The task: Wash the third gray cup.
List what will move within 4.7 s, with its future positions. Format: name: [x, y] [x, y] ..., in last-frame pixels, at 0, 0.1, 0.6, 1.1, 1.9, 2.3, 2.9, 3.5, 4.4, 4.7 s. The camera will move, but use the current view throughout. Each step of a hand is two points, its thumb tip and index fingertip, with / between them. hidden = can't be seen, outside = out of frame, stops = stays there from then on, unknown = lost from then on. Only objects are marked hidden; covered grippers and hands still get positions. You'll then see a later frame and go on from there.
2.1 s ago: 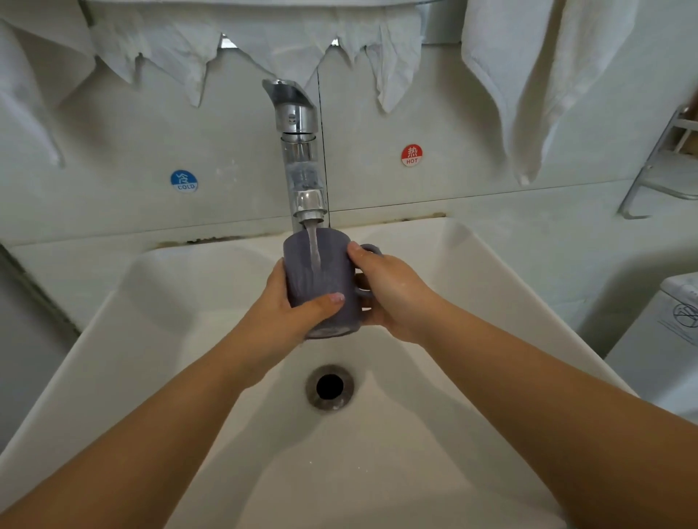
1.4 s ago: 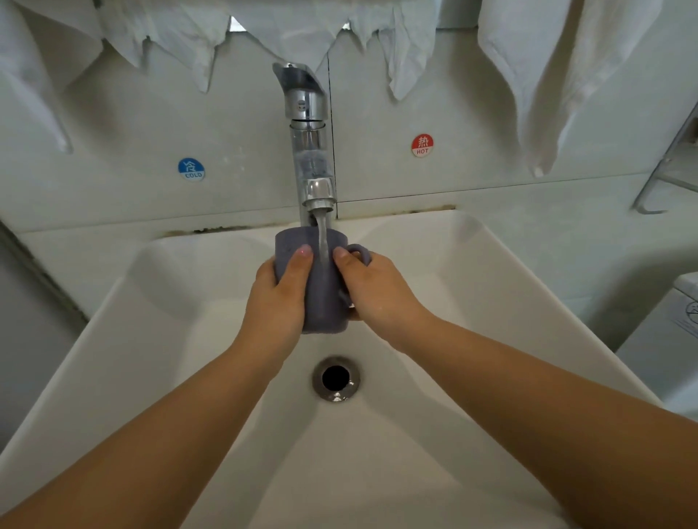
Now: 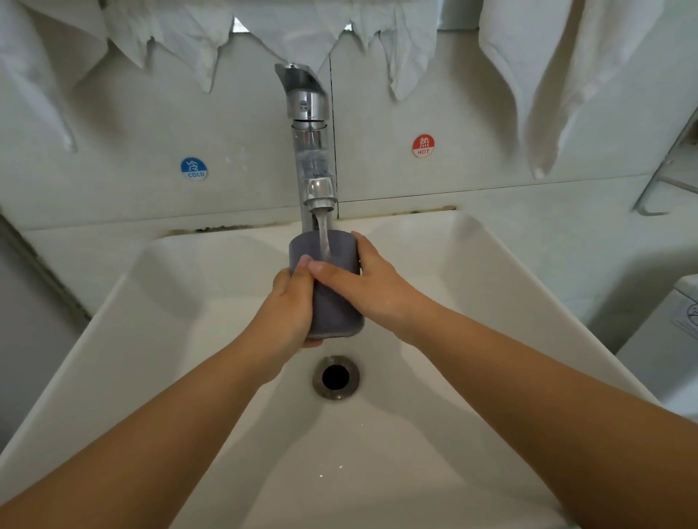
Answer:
gray plastic cup with handle: [327, 285] [331, 283] [322, 283] [329, 289] [329, 309] [320, 312] [319, 313] [316, 303] [300, 297] [302, 302]
left hand: [304, 250]/[315, 263] [309, 249]/[318, 260] [307, 240]/[332, 268] [307, 255]/[328, 271] [356, 301]/[338, 295] [351, 310]/[322, 297] [353, 317]/[321, 296] [340, 316]/[319, 274] [324, 317]/[312, 267] [321, 318]/[315, 274]
right hand: [303, 251]/[326, 243] [307, 244]/[328, 239] [333, 229]/[327, 243] [339, 238]/[328, 265] [316, 253]/[322, 273] [321, 251]/[324, 293] [325, 241]/[329, 274] [325, 270]/[314, 269] [325, 271]/[306, 260] [312, 267]/[304, 273]

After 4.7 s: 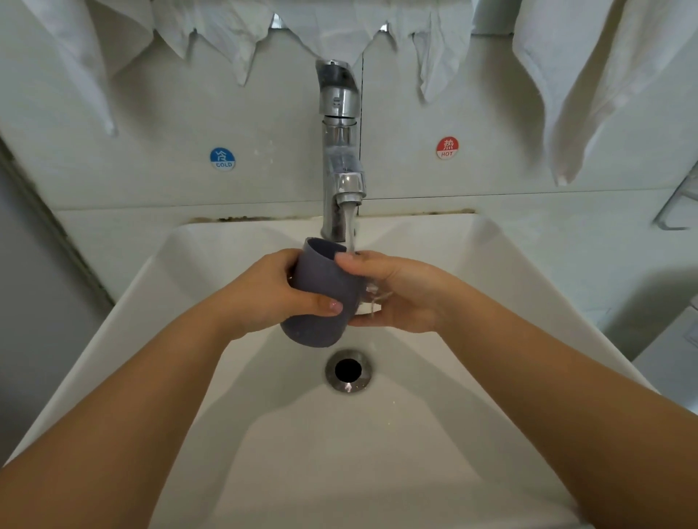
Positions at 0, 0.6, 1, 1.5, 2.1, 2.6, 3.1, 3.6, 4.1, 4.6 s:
gray plastic cup with handle: [323, 293] [341, 289] [344, 292] [344, 313] [320, 285] [314, 285] [325, 277] [326, 281] [363, 291] [341, 298]
left hand: [342, 310]/[335, 267] [369, 302]/[340, 265] [346, 280]/[336, 281] [337, 280]/[338, 306] [315, 243]/[306, 280] [324, 239]/[329, 283] [332, 249]/[305, 260] [336, 243]/[310, 263] [343, 240]/[353, 262] [362, 316]/[342, 255]
right hand: [335, 260]/[325, 265] [318, 256]/[351, 246] [347, 258]/[337, 257] [339, 237]/[323, 276] [339, 248]/[336, 266] [328, 246]/[326, 240] [359, 257]/[335, 280] [348, 242]/[343, 263] [388, 237]/[352, 272] [388, 237]/[360, 224]

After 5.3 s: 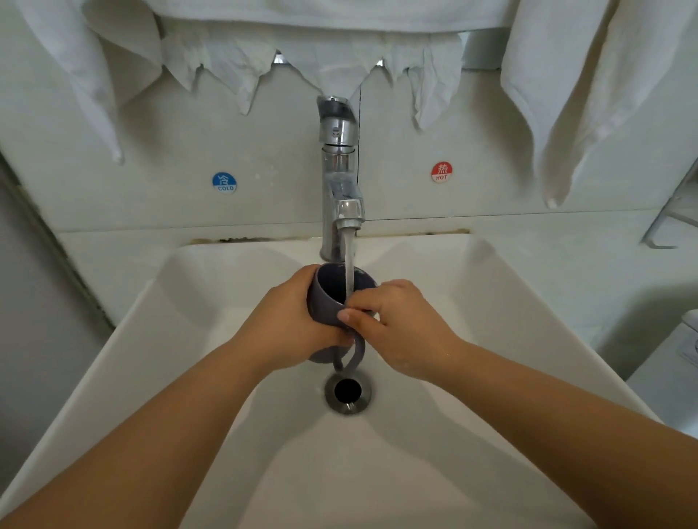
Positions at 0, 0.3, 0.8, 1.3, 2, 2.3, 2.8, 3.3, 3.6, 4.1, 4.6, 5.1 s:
gray plastic cup with handle: [337, 312] [343, 316] [337, 314] [332, 314] [337, 334] [340, 324] [341, 343] [345, 327] [343, 323] [346, 323] [352, 325] [349, 319]
left hand: [357, 338]/[345, 273] [369, 337]/[362, 289] [366, 342]/[348, 285] [361, 335]/[338, 276] [356, 355]/[354, 308] [368, 345]/[354, 293] [383, 354]/[372, 322] [377, 346]/[350, 305] [373, 337]/[351, 302] [377, 342]/[349, 299] [381, 335]/[353, 301] [374, 333]/[346, 300]
right hand: [337, 307]/[347, 334] [329, 288]/[332, 315] [338, 297]/[344, 322] [345, 307]/[335, 323] [336, 315]/[348, 337] [336, 296]/[348, 322] [344, 282]/[357, 323] [340, 292]/[354, 312] [348, 289]/[355, 306] [339, 285]/[361, 312] [340, 281]/[366, 308] [337, 293]/[361, 311]

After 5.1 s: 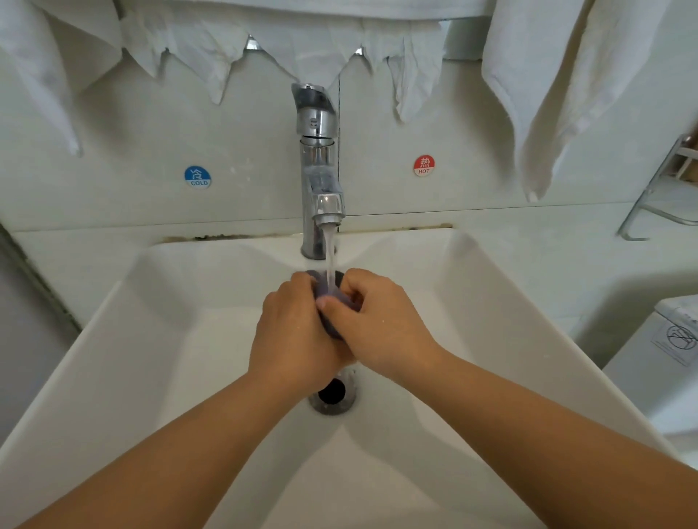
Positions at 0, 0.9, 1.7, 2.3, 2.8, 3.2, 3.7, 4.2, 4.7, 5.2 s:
gray plastic cup with handle: [332, 319] [317, 318] [267, 308] [306, 340] [301, 334] [294, 341] [289, 348] [285, 345] [309, 337] [304, 328]
left hand: [357, 331]/[328, 298] [313, 359]/[312, 303] [239, 351]/[277, 282] [307, 382]/[327, 311] [323, 369]/[310, 297] [310, 373]/[320, 305] [304, 368]/[322, 318] [301, 369]/[321, 319] [324, 383]/[330, 302] [324, 370]/[328, 284]
right hand: [318, 292]/[342, 310] [343, 322]/[343, 319] [344, 317]/[344, 321] [338, 317]/[348, 321] [330, 335]/[337, 328] [333, 307]/[343, 329] [324, 318]/[345, 329] [314, 329]/[320, 329] [336, 305]/[342, 339] [331, 317]/[336, 329]

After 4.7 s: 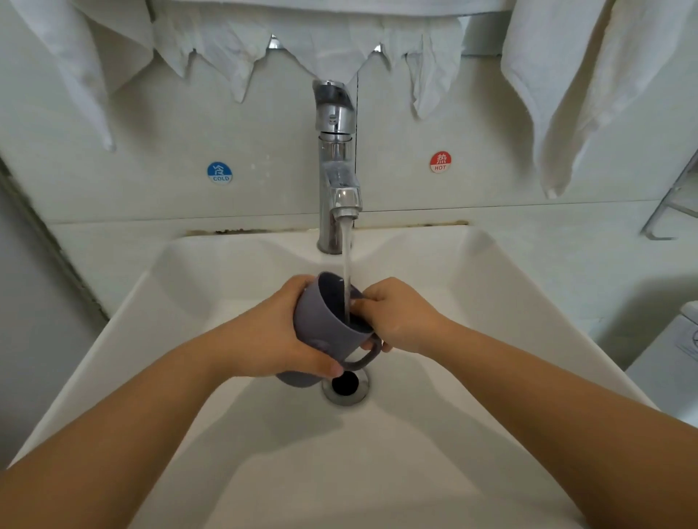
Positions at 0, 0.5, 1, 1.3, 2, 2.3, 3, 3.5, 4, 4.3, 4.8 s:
gray plastic cup with handle: [325, 328] [320, 319] [313, 334] [307, 338] [314, 332] [310, 337] [312, 343] [301, 336] [300, 330] [297, 337] [305, 348]
left hand: [339, 372]/[346, 294] [339, 359]/[344, 276] [327, 372]/[344, 304] [322, 370]/[339, 304] [337, 361]/[331, 288] [337, 368]/[333, 298] [315, 377]/[343, 312] [307, 372]/[333, 302] [302, 366]/[328, 296] [301, 374]/[329, 303] [309, 384]/[340, 314]
right hand: [351, 298]/[357, 331] [346, 309]/[351, 321] [332, 308]/[354, 333] [333, 336]/[333, 324] [355, 307]/[362, 319] [350, 314]/[356, 330] [332, 310]/[357, 319] [333, 292]/[347, 321] [338, 292]/[347, 319] [340, 322]/[345, 330] [331, 314]/[347, 321]

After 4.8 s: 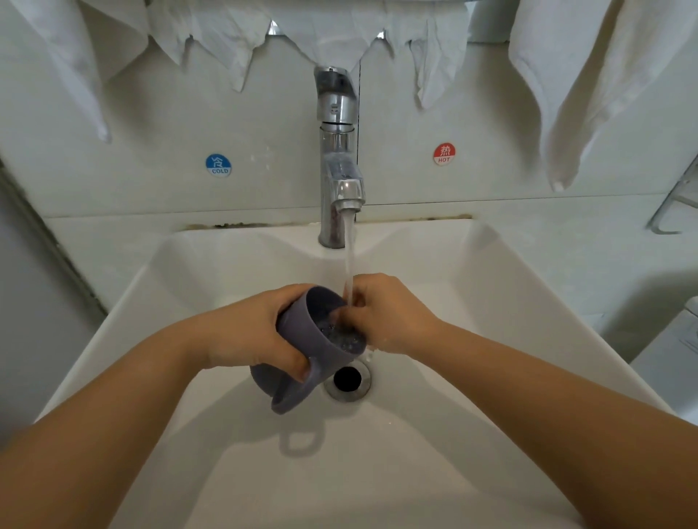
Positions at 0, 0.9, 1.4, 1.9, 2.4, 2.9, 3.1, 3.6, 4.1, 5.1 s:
gray plastic cup with handle: [306, 344] [314, 323] [308, 334] [309, 349] [319, 356] [316, 332] [330, 317] [349, 344] [374, 332] [360, 316]
left hand: [310, 380]/[342, 309] [294, 289]/[296, 299] [295, 284]/[298, 287] [293, 296]/[299, 291] [306, 307]/[313, 308] [304, 281]/[306, 278] [294, 281]/[297, 280] [290, 270]/[296, 285] [294, 275]/[294, 291] [333, 276]/[343, 314]
right hand: [333, 309]/[349, 316] [364, 313]/[362, 328] [352, 316]/[355, 319] [340, 320]/[344, 328] [328, 310]/[359, 330] [335, 356]/[331, 364] [329, 303]/[329, 300] [330, 351]/[327, 306] [330, 352]/[346, 310] [333, 272]/[347, 304]

